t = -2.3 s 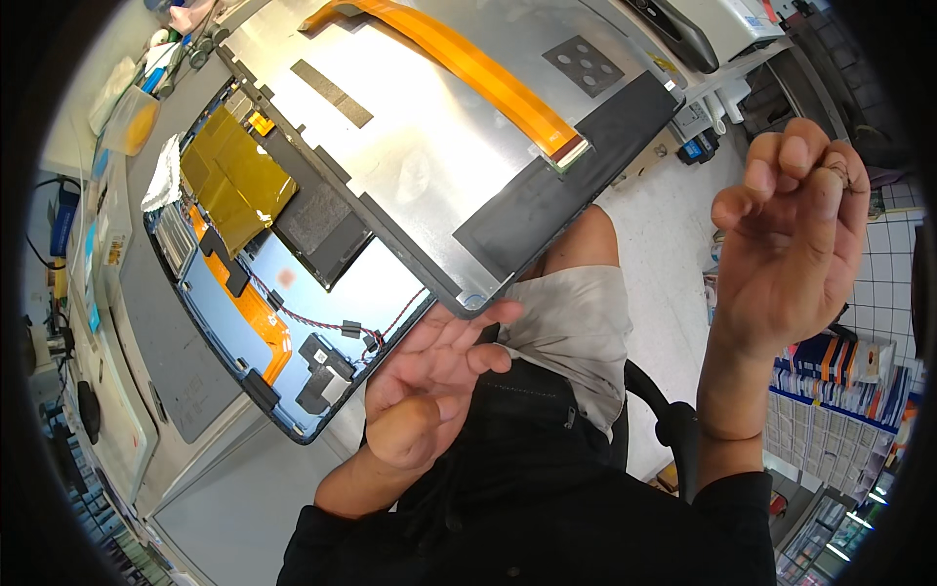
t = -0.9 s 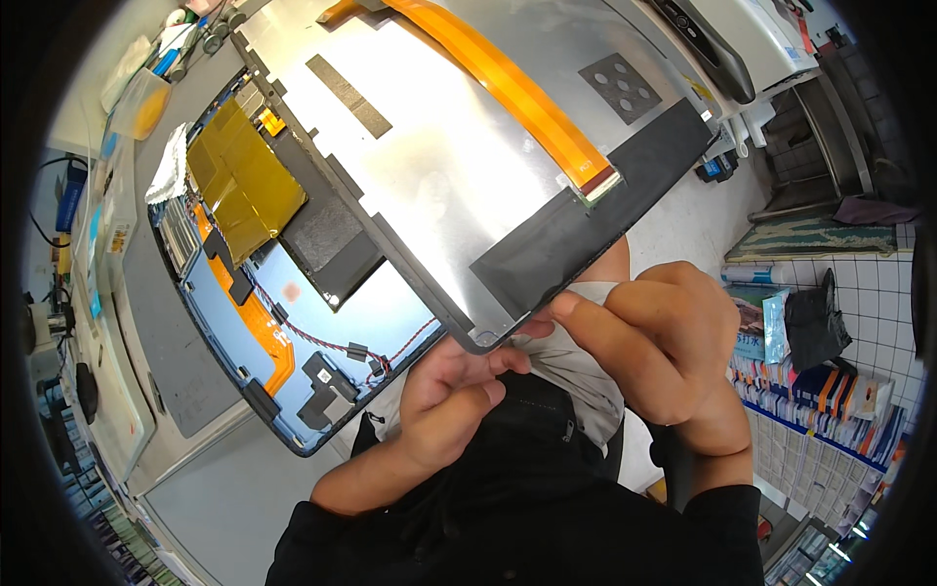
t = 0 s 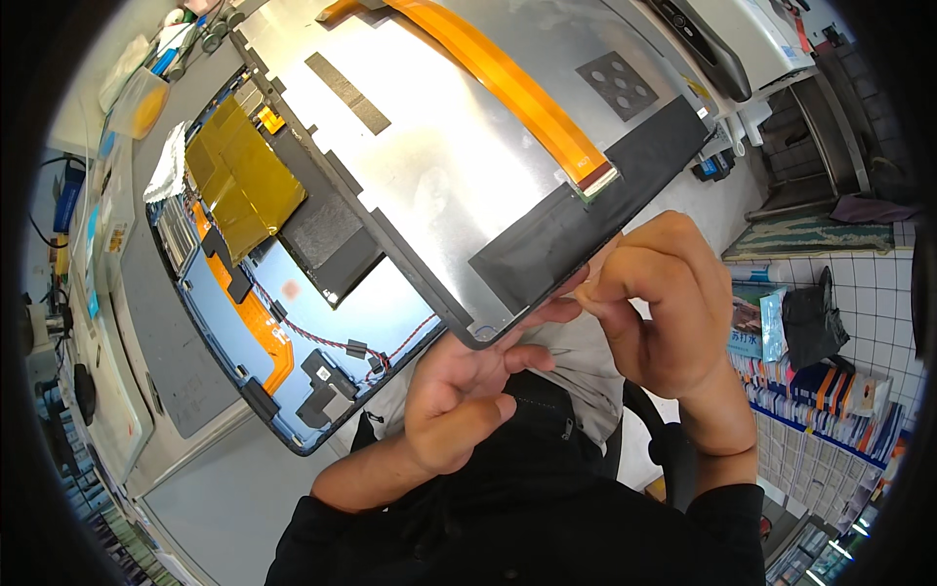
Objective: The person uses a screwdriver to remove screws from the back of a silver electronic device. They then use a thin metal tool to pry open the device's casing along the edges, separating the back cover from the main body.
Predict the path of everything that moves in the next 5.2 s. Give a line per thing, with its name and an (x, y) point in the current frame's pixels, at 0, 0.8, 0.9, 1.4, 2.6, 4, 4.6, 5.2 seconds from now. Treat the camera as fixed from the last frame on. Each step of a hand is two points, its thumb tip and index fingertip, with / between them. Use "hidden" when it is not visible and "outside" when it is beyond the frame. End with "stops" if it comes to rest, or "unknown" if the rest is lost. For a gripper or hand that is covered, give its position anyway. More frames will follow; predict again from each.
left hand: (502, 419)/(531, 271) (499, 422)/(528, 263) (499, 422)/(527, 264) (490, 411)/(516, 286) (485, 417)/(524, 282) (475, 423)/(521, 283) (476, 419)/(514, 279) (476, 420)/(512, 283)
right hand: (574, 294)/(595, 273) (624, 300)/(649, 281) (649, 290)/(663, 272) (592, 329)/(592, 280) (590, 298)/(597, 257) (590, 280)/(609, 276) (594, 313)/(587, 272) (565, 316)/(581, 272)

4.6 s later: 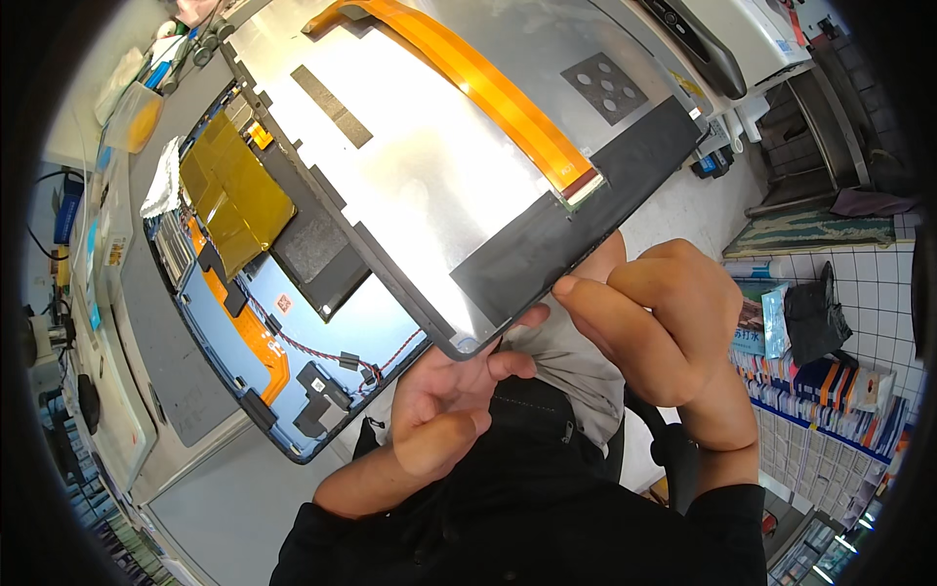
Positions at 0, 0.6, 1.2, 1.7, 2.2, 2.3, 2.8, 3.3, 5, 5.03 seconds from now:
right hand: (586, 319)/(577, 279) (556, 324)/(571, 280) (583, 282)/(584, 269) (584, 313)/(580, 274) (595, 308)/(566, 278) (582, 319)/(572, 273) (586, 275)/(582, 263) (595, 321)/(586, 273) (601, 300)/(598, 257) (603, 298)/(600, 257)

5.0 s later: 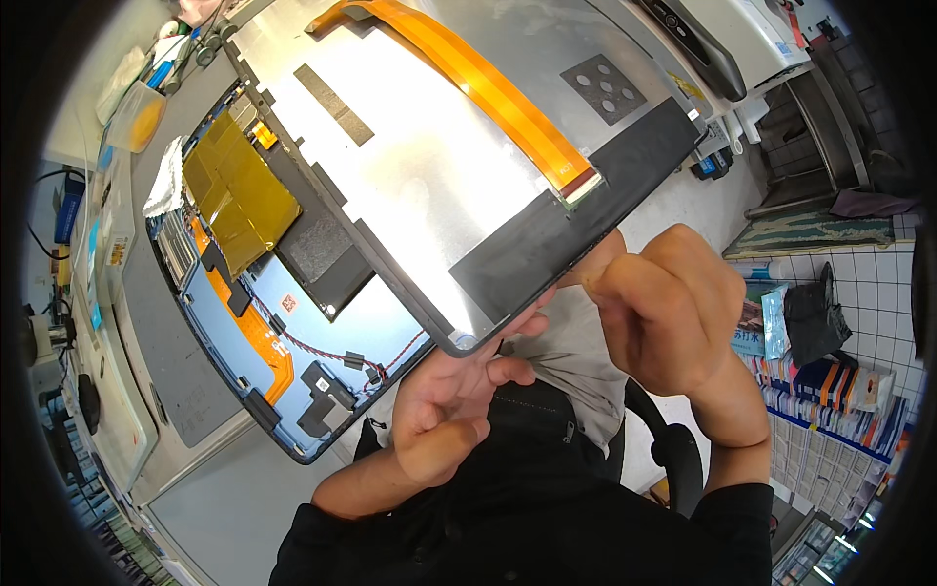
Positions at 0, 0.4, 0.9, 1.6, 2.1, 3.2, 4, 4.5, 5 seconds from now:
right hand: (606, 298)/(603, 258) (615, 276)/(620, 261) (592, 322)/(623, 317) (607, 305)/(599, 269) (598, 286)/(595, 264) (607, 293)/(601, 252) (600, 262)/(591, 253) (612, 277)/(606, 244) (619, 271)/(613, 235)

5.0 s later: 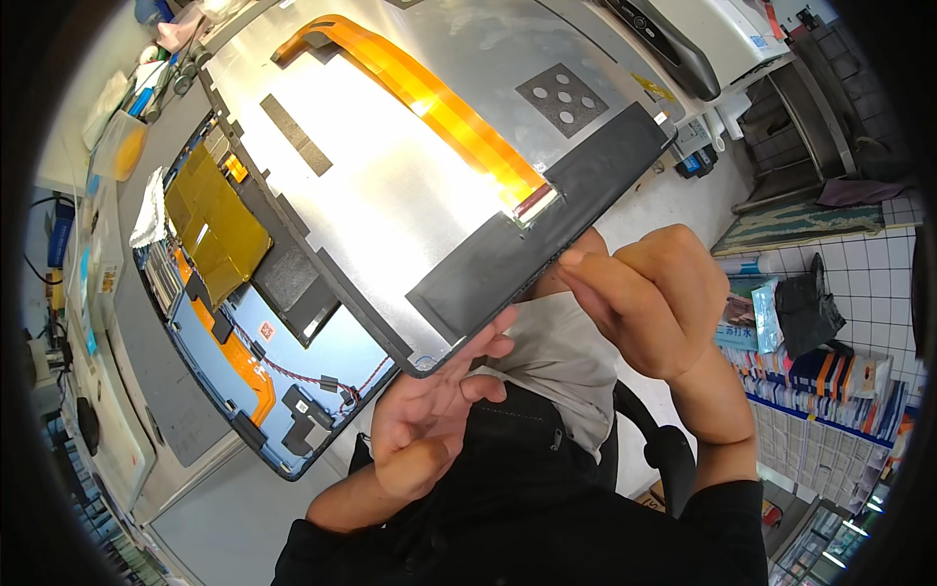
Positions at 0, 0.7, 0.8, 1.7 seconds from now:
right hand: (590, 283)/(579, 249) (583, 245)/(577, 248) (585, 244)/(579, 244) (596, 286)/(582, 243)

